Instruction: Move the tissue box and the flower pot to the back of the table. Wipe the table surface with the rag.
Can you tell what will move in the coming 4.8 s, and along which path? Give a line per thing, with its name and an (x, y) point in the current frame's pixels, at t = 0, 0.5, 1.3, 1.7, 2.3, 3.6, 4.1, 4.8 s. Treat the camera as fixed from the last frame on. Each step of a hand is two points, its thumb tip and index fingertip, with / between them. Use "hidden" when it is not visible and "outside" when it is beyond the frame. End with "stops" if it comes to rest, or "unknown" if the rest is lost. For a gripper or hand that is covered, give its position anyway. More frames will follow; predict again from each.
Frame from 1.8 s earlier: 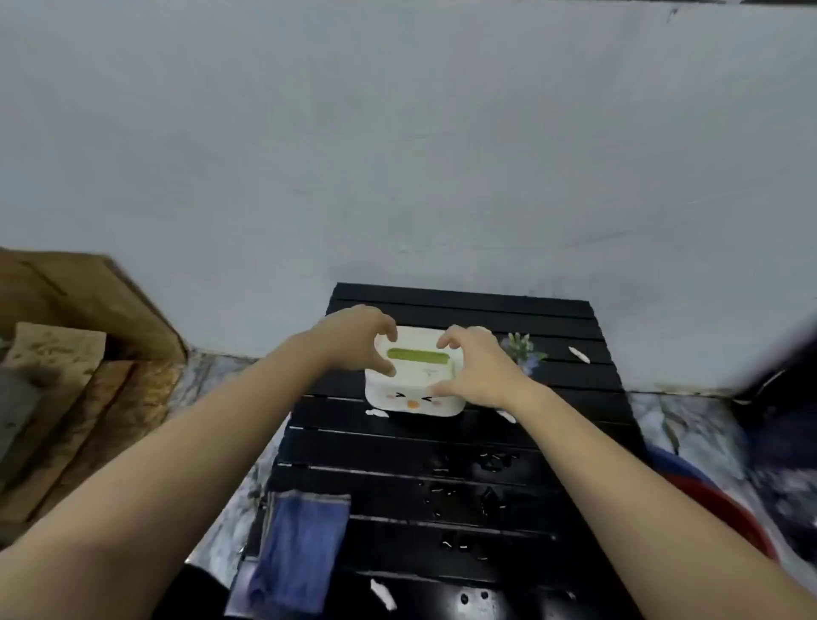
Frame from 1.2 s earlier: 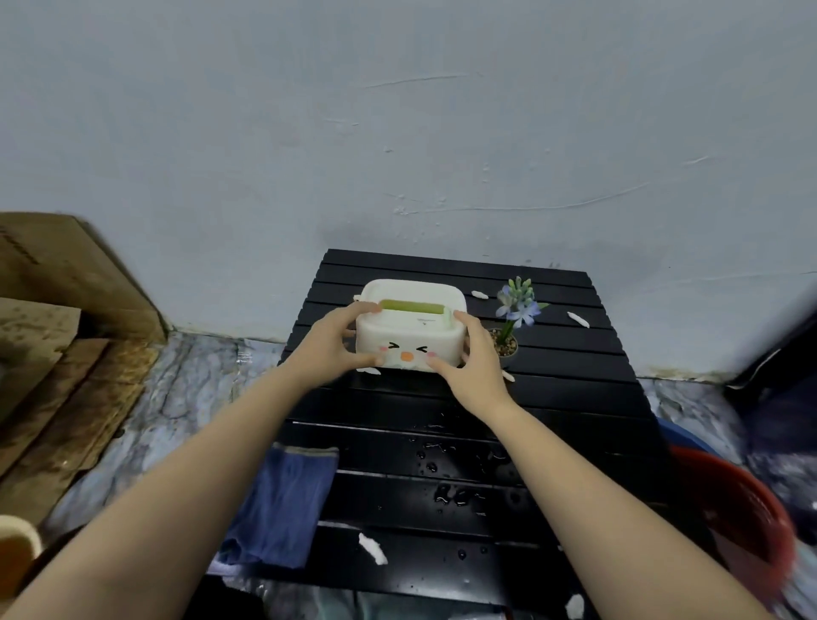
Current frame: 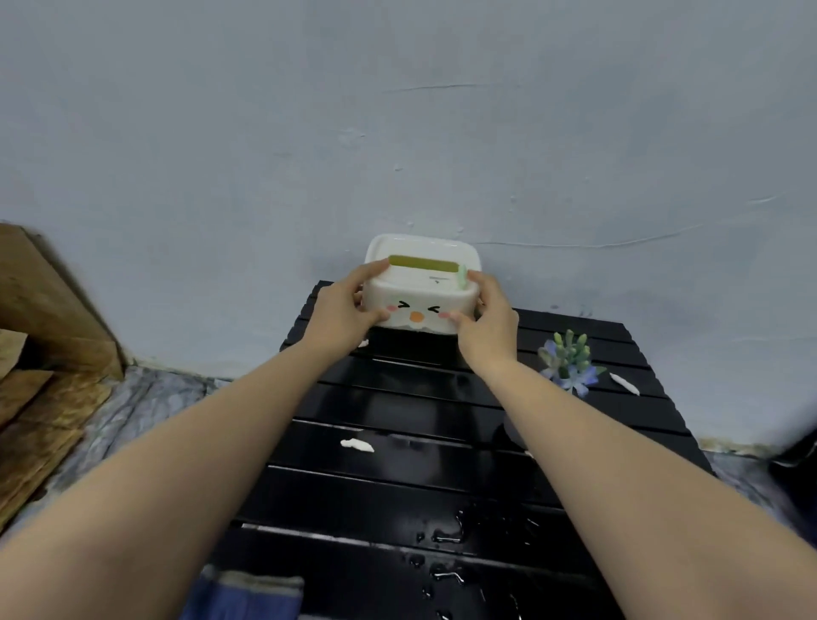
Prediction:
small gray pot with blue flower: (562, 381) (562, 381) (562, 381) (540, 380) (520, 302) (523, 311) stops
blue rag: (245, 598) (245, 598) (245, 598) hidden hidden (265, 554) (334, 568) (274, 427)
left hand: (387, 315)/(387, 263) (382, 326)/(378, 264) (480, 436)/(472, 393) (484, 410)/(472, 392) (492, 388)/(481, 363) outside/(235, 593) (305, 617)/(307, 536) (295, 481)/(257, 424)
right hand: (453, 317)/(463, 276) (452, 319)/(464, 268) (510, 456)/(511, 407) (515, 403)/(513, 370) (500, 324)/(501, 305) outside/(599, 614) outside/(597, 611) outside/(582, 570)

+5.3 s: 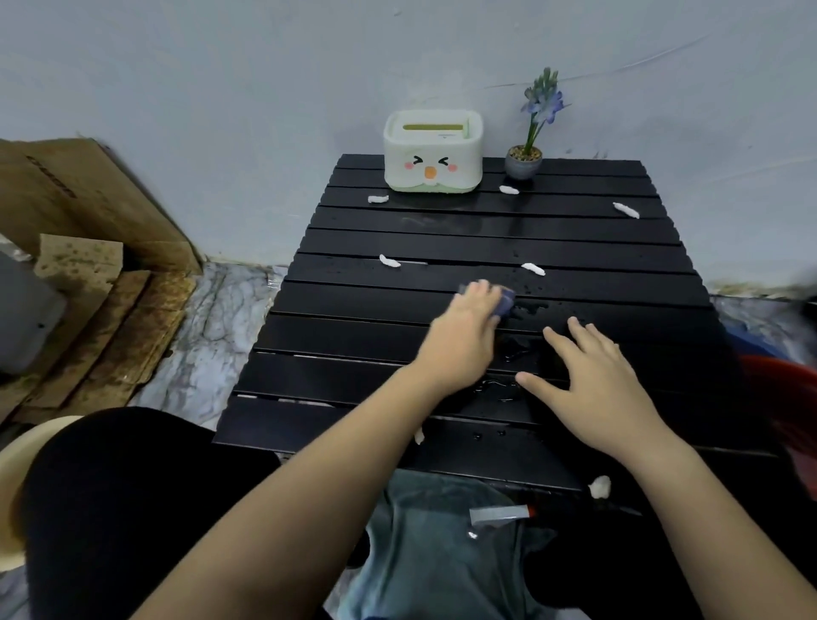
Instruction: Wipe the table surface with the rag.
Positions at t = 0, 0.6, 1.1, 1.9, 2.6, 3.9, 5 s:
blue rag: (495, 300) (316, 244) (460, 241) (539, 227) (528, 249) (569, 297) (665, 353)
white paper scrap: (534, 268) (534, 268) (534, 268) (534, 268) (552, 277) (651, 312) (651, 312)
left hand: (492, 317)/(498, 290) (339, 265)/(332, 253) (453, 239)/(454, 229) (534, 222)/(536, 214) (540, 278)/(538, 251) (565, 305)/(567, 286) (672, 378)/(665, 359)
right hand: (519, 369)/(547, 321) (526, 367)/(563, 316) (530, 369)/(563, 316) (529, 366)/(564, 312) (572, 375)/(606, 320) (694, 489)/(758, 403) (681, 518)/(766, 422)

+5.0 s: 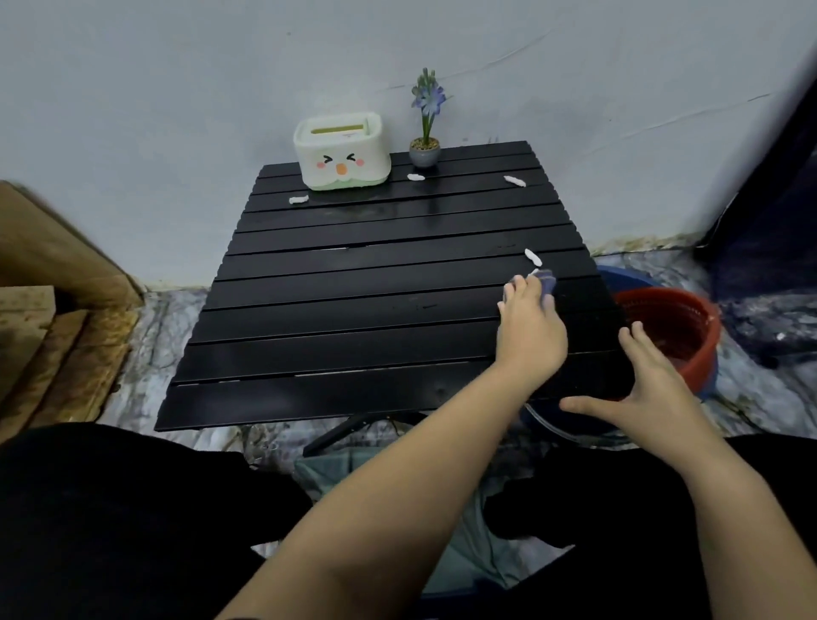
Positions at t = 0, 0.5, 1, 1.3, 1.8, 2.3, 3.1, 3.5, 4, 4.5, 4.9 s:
blue rag: (543, 284) (337, 281) (537, 276) (348, 235) (481, 242) (526, 204) (445, 380) (599, 332) (587, 298) (519, 374) (633, 352)
white paper scrap: (534, 272) (534, 272) (562, 278) (579, 279) stops
white paper scrap: (545, 337) (545, 337) (545, 337) (545, 337) (545, 337) (545, 337) (545, 337) (571, 313) (607, 281) stops
small white paper wad: (508, 389) (508, 389) (508, 389) (508, 389) (508, 389) (508, 389) (508, 389) (625, 360) (637, 359) (637, 359) (668, 350)
left hand: (544, 299)/(543, 288) (347, 305)/(329, 284) (525, 257)/(532, 247) (358, 239)/(341, 216) (481, 258)/(468, 232) (520, 213)/(519, 198) (434, 406)/(461, 375) (588, 346)/(611, 327) (577, 309)/(602, 278) (496, 389)/(533, 367) (601, 357)/(644, 339)
right hand: (560, 405)/(622, 323) (564, 405)/(625, 320) (562, 405)/(624, 317) (564, 403)/(623, 318) (561, 401)/(620, 316) (560, 399)/(623, 313) (563, 404)/(626, 336) (568, 404)/(633, 339) (577, 397)/(646, 344) (586, 397)/(635, 355) (583, 397)/(634, 356)

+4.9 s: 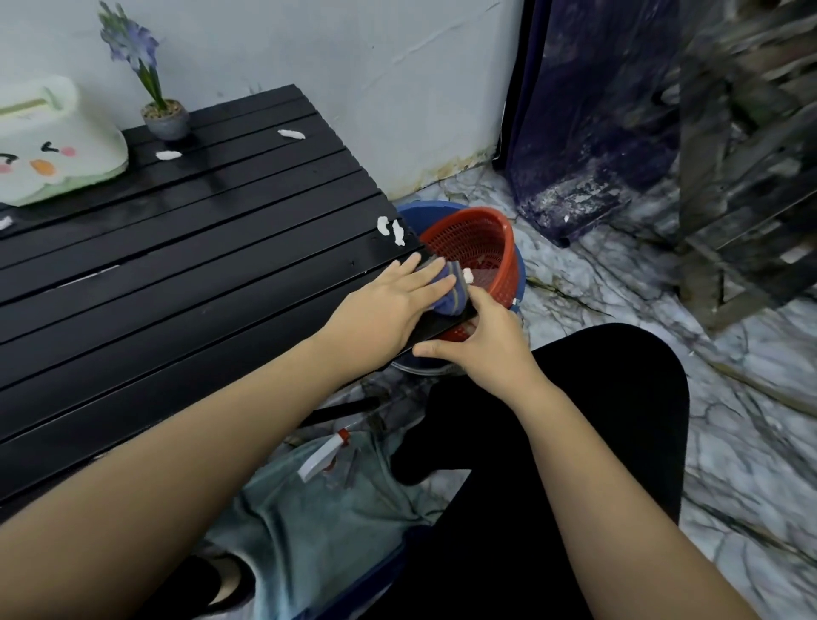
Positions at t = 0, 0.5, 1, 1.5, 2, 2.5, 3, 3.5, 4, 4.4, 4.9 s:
blue rag: (443, 286) (316, 229) (386, 215) (322, 219) (339, 343) (439, 303) (198, 415) (191, 373) (38, 434) outside (127, 195)
left hand: (418, 302)/(448, 271) (326, 240)/(305, 197) (387, 238)/(367, 202) (340, 235)/(313, 212) (321, 367)/(346, 335) (425, 321)/(445, 290) (180, 447)/(210, 402) (191, 402)/(183, 355) (16, 461)/(15, 422) (6, 362)/outside (113, 216)/(118, 198)
right hand: (410, 350)/(445, 289) (413, 351)/(440, 283) (412, 355)/(436, 279) (410, 350)/(430, 276) (418, 352)/(433, 276) (414, 352)/(436, 275) (365, 333)/(412, 247) (303, 347)/(309, 296) (285, 338)/(300, 299) (238, 309)/(252, 265) (247, 265)/(251, 250)

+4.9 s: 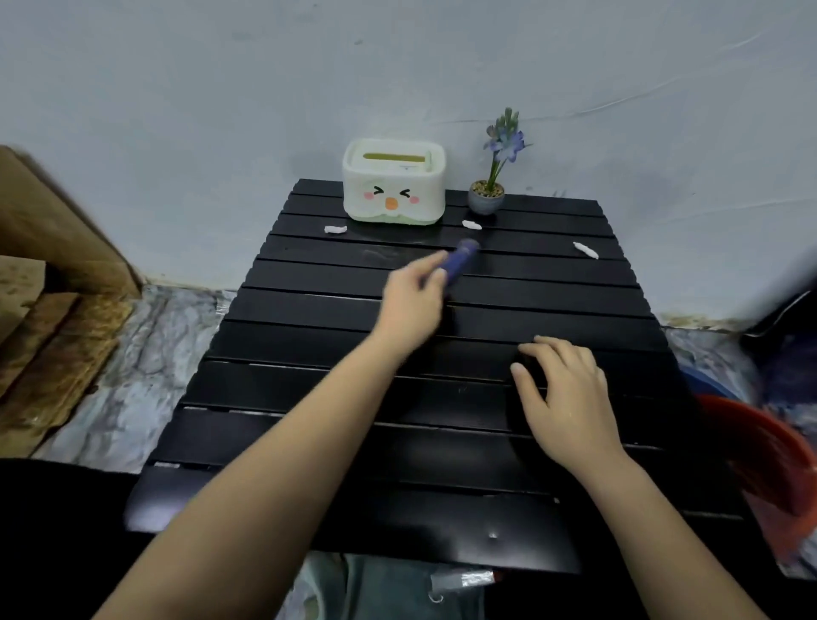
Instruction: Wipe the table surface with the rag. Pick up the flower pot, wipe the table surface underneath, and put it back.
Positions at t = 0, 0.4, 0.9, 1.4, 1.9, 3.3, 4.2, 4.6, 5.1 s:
small gray pot with blue flower: (489, 184) (489, 184) (488, 180) (546, 171) (574, 167) (617, 157) (504, 184) stops
blue rag: (457, 262) (305, 246) (501, 261) (537, 257) (501, 220) (620, 239) (475, 233) (515, 273) (466, 263)
white paper scrap: (471, 225) (471, 225) (471, 225) (471, 225) (496, 241) (488, 312) stops
left hand: (440, 275)/(446, 259) (315, 263)/(290, 247) (490, 267)/(494, 252) (525, 270)/(530, 246) (495, 227)/(502, 216) (608, 235)/(627, 234) (462, 244)/(475, 224) (508, 273)/(526, 263) (469, 284)/(468, 263)
right hand: (519, 368)/(523, 352) (485, 237)/(490, 211) (468, 199)/(470, 182) (523, 187)/(525, 172) (551, 183)/(551, 167) (595, 170)/(595, 152) (488, 206)/(487, 183) (534, 315)/(533, 315) (559, 380)/(564, 362)

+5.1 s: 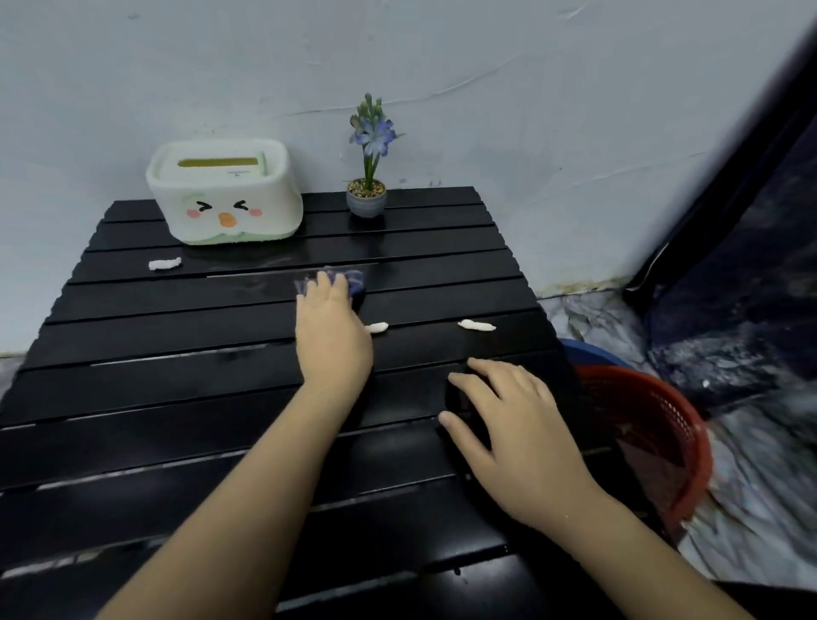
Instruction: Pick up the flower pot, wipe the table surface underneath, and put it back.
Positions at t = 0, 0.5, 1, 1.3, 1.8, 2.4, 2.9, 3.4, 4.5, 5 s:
blue rag: (334, 283) (336, 282) (574, 346) (417, 260) (584, 314) (413, 369) (594, 405) (365, 522) (400, 613) outside
white paper scrap: (377, 327) (586, 396) (586, 396) (586, 396) (586, 396) (586, 396) hidden hidden hidden hidden
white paper scrap: (477, 325) (477, 325) (563, 356) hidden hidden hidden hidden hidden hidden hidden
left hand: (342, 308)/(338, 282) (329, 300)/(329, 278) (563, 367)/(562, 330) (407, 283)/(409, 260) (578, 320)/(591, 309) (420, 399)/(401, 360) (581, 420)/(604, 391) (362, 566)/(401, 511) outside/(450, 597) outside
right hand: (449, 413)/(455, 384) (571, 502)/(594, 438) (575, 502)/(595, 447) (569, 503)/(595, 442) (560, 499)/(594, 443) (596, 528)/(633, 453) (589, 527)/(635, 457) (582, 551)/(632, 461) (575, 556)/(626, 464) (451, 544)/(487, 440)

